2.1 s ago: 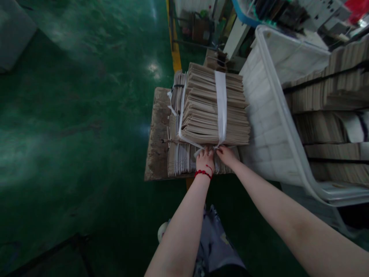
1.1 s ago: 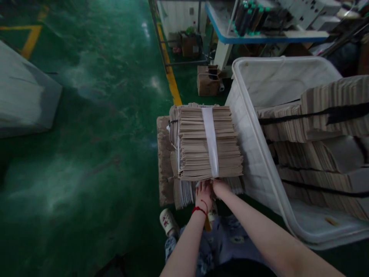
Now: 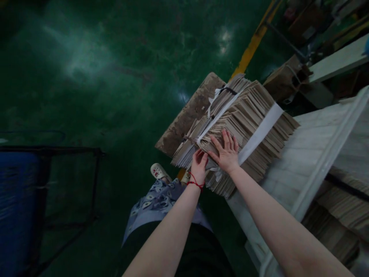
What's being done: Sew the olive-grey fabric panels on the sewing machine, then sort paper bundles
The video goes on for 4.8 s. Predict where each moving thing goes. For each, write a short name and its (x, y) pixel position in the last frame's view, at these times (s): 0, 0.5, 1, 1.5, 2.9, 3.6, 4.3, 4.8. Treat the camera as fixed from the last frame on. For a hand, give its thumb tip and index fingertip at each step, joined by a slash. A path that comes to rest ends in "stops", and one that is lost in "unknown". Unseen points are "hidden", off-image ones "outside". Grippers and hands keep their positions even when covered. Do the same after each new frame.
bundle of beige sheets tied with a white band: (249, 132) (242, 134) (247, 133) (250, 130) (252, 131) (253, 131) (248, 132) (263, 131)
left hand: (205, 154)/(202, 150) (201, 158)/(196, 152) (205, 152)/(203, 155) (202, 154)/(200, 150) (209, 162)/(211, 159) (213, 177)/(217, 171) unknown
right hand: (210, 152)/(212, 137) (207, 153)/(210, 138) (209, 153)/(211, 138) (209, 152)/(211, 137) (237, 175)/(234, 162) (229, 170)/(221, 165) (233, 169)/(221, 163) (244, 167)/(237, 155)

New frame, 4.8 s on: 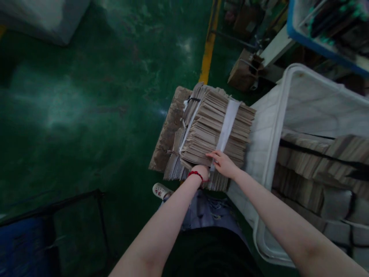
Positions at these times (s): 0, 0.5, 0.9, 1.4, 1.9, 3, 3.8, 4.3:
right hand: (215, 162)/(206, 155) (218, 162)/(212, 153) (212, 162)/(207, 155) (194, 163)/(186, 156) (196, 163)/(188, 156) unknown

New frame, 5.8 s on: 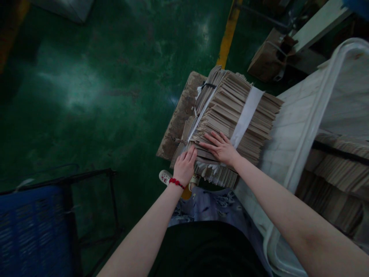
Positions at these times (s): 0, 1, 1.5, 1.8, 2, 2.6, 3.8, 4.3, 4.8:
left hand: (192, 161)/(197, 150) (194, 158)/(198, 148) (195, 158)/(201, 150) (196, 158)/(203, 145) (197, 157)/(204, 143) (198, 156)/(204, 147) (196, 152)/(201, 143) (195, 149)/(203, 143) (193, 150)/(200, 136)
right hand: (210, 150)/(202, 143) (211, 148)/(203, 143) (212, 148)/(204, 142) (216, 145)/(210, 135) (217, 144)/(212, 134) stops

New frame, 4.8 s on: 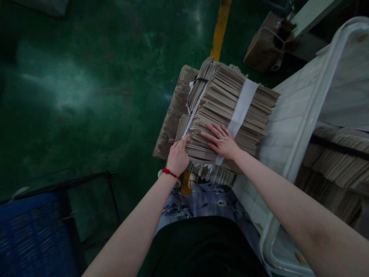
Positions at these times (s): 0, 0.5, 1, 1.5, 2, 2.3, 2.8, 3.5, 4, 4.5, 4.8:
left hand: (184, 152)/(190, 137) (184, 150)/(190, 138) (187, 150)/(194, 144) (192, 153)/(197, 143) (191, 151)/(198, 138) (190, 152)/(198, 140) (193, 151)/(199, 141) (194, 151)/(200, 137) (194, 152)/(199, 140) stops

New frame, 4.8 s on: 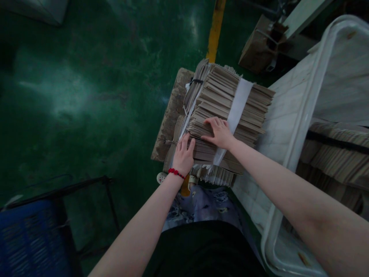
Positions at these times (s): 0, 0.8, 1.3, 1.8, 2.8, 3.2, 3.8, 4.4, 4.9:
left hand: (190, 151)/(195, 140) (191, 153)/(196, 141) (192, 153)/(197, 141) (194, 151)/(198, 143) (194, 150)/(200, 134) (196, 150)/(201, 135) (198, 149)/(202, 138) (197, 149)/(202, 134) (197, 151)/(202, 137)
right hand: (202, 138)/(202, 124) (200, 136)/(203, 122) (201, 136)/(203, 122) (201, 136)/(203, 122) (204, 133)/(204, 121) (204, 132)/(204, 121) (203, 132)/(203, 121) (204, 130)/(203, 120) (204, 133)/(204, 120)

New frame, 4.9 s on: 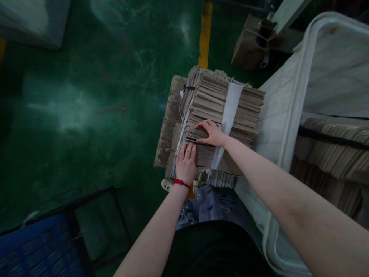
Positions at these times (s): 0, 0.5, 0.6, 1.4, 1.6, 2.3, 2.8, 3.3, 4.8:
left hand: (193, 158)/(196, 144) (194, 154)/(194, 139) (193, 154)/(194, 139) (190, 154)/(195, 143) (193, 154)/(196, 143) (194, 152)/(198, 141) (200, 150)/(197, 136) (199, 151)/(198, 137) (196, 153)/(197, 141)
right hand: (197, 141)/(196, 128) (199, 139)/(197, 128) (199, 138)/(197, 128) (199, 140)/(197, 128) (198, 141)/(197, 128) (201, 138)/(196, 114) stops

